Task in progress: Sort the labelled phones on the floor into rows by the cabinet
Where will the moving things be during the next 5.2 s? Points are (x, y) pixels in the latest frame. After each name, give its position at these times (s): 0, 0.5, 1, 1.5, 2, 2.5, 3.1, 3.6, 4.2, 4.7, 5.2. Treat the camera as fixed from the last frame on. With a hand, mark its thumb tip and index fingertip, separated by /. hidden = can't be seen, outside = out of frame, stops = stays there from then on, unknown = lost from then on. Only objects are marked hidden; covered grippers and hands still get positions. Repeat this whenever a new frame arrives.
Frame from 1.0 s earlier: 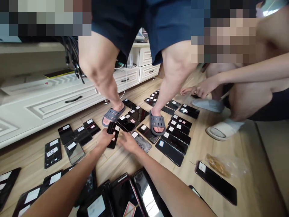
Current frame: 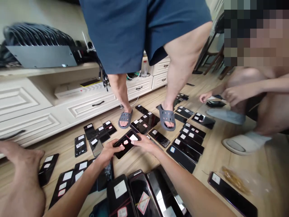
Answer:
phone stack with grey back and red-white sticker: (126, 143) outside (189, 215) (169, 140) (171, 143) (169, 143) (172, 145) (165, 143) (164, 138) (184, 153) (172, 142)
left hand: (125, 147)/(124, 144) outside/(143, 181) (179, 214)/(177, 198) (163, 142)/(164, 141) (164, 143)/(163, 143) (161, 135)/(161, 138) (170, 148)/(164, 144) (164, 145)/(159, 143) (168, 144)/(161, 143) (170, 160)/(188, 160) (167, 143)/(163, 143)
right hand: (131, 143)/(131, 139) (149, 195)/(147, 182) (197, 201)/(180, 175) (179, 140)/(172, 137) (187, 139)/(179, 140) (179, 142)/(174, 142) (180, 142)/(174, 140) (191, 140)/(183, 142) (186, 139)/(187, 131) (181, 143)/(182, 131) (190, 139)/(181, 134)

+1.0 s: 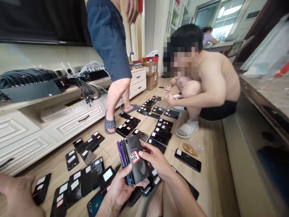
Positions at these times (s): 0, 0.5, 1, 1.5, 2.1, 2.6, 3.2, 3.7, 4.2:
phone stack with grey back and red-white sticker: (134, 159) (137, 132) (138, 134) (138, 135) (139, 136) (135, 135) (132, 132) (143, 137) (139, 133)
left hand: (133, 163)/(138, 160) (135, 134)/(136, 134) (137, 136)/(137, 136) (133, 131)/(135, 133) (140, 138)/(138, 136) (137, 137)/(134, 137) (135, 135)/(132, 135) (135, 142)/(144, 139) (137, 135)/(135, 136)
right hand: (138, 152)/(136, 146) (143, 130)/(141, 130) (148, 129)/(146, 131) (145, 132)/(144, 133) (145, 131)/(143, 132) (151, 129)/(149, 131) (149, 129)/(151, 124) (147, 132)/(147, 125) (151, 128)/(147, 127)

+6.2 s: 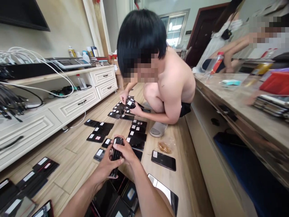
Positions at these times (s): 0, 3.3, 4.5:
phone stack with grey back and red-white sticker: (116, 155) (67, 212) (78, 154)
yellow rubber band: hidden (174, 139) (127, 174)
left hand: (125, 156)/(113, 145) outside/(76, 194) (83, 155)/(83, 151)
right hand: (114, 146)/(116, 137) (170, 133)/(171, 138) (124, 169)/(126, 169)

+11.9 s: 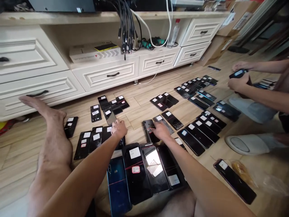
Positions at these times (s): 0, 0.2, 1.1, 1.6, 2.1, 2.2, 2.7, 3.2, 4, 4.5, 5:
phone stack with grey back and red-white sticker: (150, 131) (152, 132) (254, 214) stops
phone with shattered screen: (119, 136) (116, 138) (108, 153) (75, 216) hidden hidden hidden hidden hidden hidden hidden
red-backed phone with white label: hidden hidden hidden (112, 166) (158, 207) (169, 207) (185, 209) outside outside outside outside
right hand: (151, 129)/(151, 125) (148, 128)/(146, 125) (143, 126)/(141, 123) (102, 194)/(126, 141) outside/(147, 189) outside/(148, 193) outside/(161, 189) outside/(169, 194) outside/(169, 194) outside/(172, 196) outside/(170, 200)

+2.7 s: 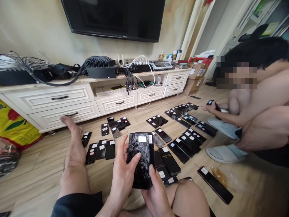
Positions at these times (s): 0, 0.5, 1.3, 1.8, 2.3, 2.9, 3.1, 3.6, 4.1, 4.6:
phone with shattered screen: (139, 160) (136, 159) (136, 160) (136, 160) (136, 160) (135, 159) (136, 160) (115, 154) (103, 165) (103, 168)
red-backed phone with white label: (151, 156) (150, 156) (151, 157) (150, 157) (151, 157) (150, 157) (151, 157) (155, 153) (164, 157) (157, 146)
left hand: (139, 151)/(127, 135) (135, 150)/(123, 137) (134, 150)/(122, 137) (135, 150)/(122, 137) (135, 150)/(122, 137) (135, 149)/(123, 137) (135, 149)/(122, 137) (114, 146)/(106, 139) (95, 150)/(95, 146) (105, 166)/(104, 162)
right hand: (152, 164)/(144, 154) (153, 165)/(147, 153) (153, 165)/(146, 153) (153, 165)/(147, 153) (153, 165)/(146, 154) (152, 165)/(146, 154) (153, 165)/(146, 153) (159, 159)/(150, 154) (167, 158)/(165, 156) (157, 150)/(159, 148)

